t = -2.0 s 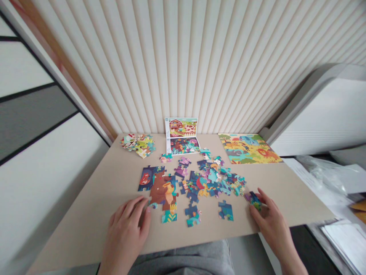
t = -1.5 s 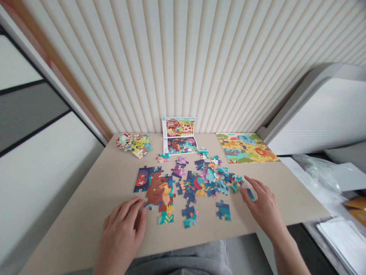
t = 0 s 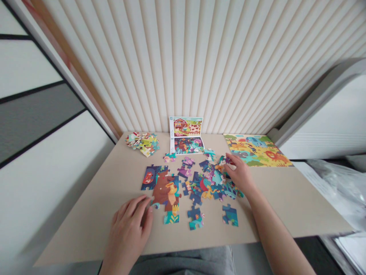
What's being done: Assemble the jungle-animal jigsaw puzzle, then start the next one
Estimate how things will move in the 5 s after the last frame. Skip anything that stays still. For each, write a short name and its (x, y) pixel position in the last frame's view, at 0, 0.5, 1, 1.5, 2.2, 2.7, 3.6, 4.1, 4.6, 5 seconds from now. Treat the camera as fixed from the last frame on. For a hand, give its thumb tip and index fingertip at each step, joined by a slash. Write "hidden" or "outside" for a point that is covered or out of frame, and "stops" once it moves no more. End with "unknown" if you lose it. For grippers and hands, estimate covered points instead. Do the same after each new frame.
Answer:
pink-purple puzzle piece: (188, 161) (188, 161) (188, 161) (188, 161) (188, 161) (188, 161) (188, 161) (188, 161) (188, 160) (203, 159)
dark blue leafy puzzle piece: hidden hidden (211, 169) (214, 167) (191, 187) (195, 189) (218, 168) (217, 166) hidden hidden
left hand: (150, 210)/(151, 201) (150, 210)/(151, 201) (150, 210)/(151, 200) (150, 210)/(151, 200) (184, 209)/(185, 191) (190, 215)/(191, 207) (152, 202)/(152, 188) (147, 201)/(147, 184) stops
right hand: (225, 165)/(224, 154) (210, 169)/(210, 161) (209, 170)/(205, 162) (214, 167)/(212, 160) (196, 190)/(195, 182) (198, 194)/(195, 187) (218, 168)/(214, 166) (221, 166)/(217, 165) (193, 167)/(189, 159) (203, 164)/(200, 156)

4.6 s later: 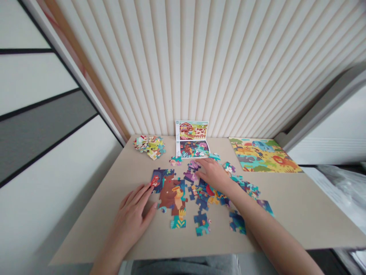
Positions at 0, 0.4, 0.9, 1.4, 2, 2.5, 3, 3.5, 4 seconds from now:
pink-purple puzzle piece: (194, 164) (209, 164) hidden hidden (211, 163) (211, 163) (211, 163) (211, 163) hidden
dark purple puzzle piece: (191, 176) (191, 176) (191, 176) (191, 176) (190, 175) (201, 166) (211, 167) stops
navy puzzle piece with colorful stripes: (193, 192) (193, 192) (193, 192) (193, 192) (193, 192) (193, 192) (195, 193) (200, 188) (216, 172)
right hand: (199, 171)/(195, 163) (209, 168)/(206, 160) (200, 173)/(196, 166) (206, 171)/(201, 161) (191, 182)/(191, 177) (205, 172)/(203, 165) (195, 199)/(190, 186) (198, 194)/(195, 176) (214, 178)/(218, 158)

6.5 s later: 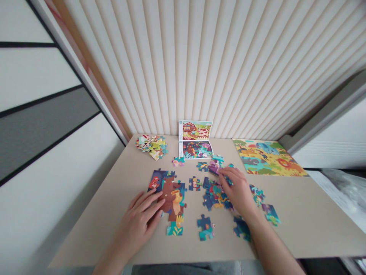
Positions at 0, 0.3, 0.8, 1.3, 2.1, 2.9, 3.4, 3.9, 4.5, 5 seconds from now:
navy puzzle piece with orange animal: hidden hidden hidden hidden (227, 174) (229, 175) (231, 177) (232, 177) (225, 176) (180, 178)
left hand: (158, 212)/(166, 200) (159, 212)/(165, 201) (159, 212)/(165, 200) (154, 204)/(155, 189) (151, 202)/(152, 190) stops
right hand: (222, 176)/(218, 174) (256, 185)/(254, 181) (259, 204)/(256, 198) (239, 194)/(235, 184) (229, 177)/(224, 169) (228, 178)/(225, 170) (230, 179)/(230, 172) (234, 173)/(232, 172) (228, 175)/(224, 170) (184, 180)/(181, 174)

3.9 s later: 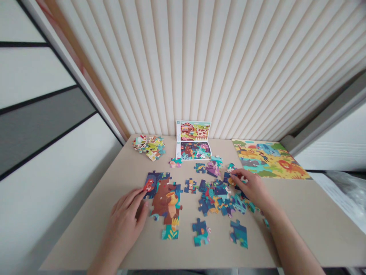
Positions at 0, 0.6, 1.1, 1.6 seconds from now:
navy puzzle piece with orange animal: (230, 180) (223, 179) (176, 180) (180, 177)
right hand: (232, 176)/(231, 175) (225, 178)/(222, 172) (180, 182)/(177, 175) (185, 179)/(181, 174)

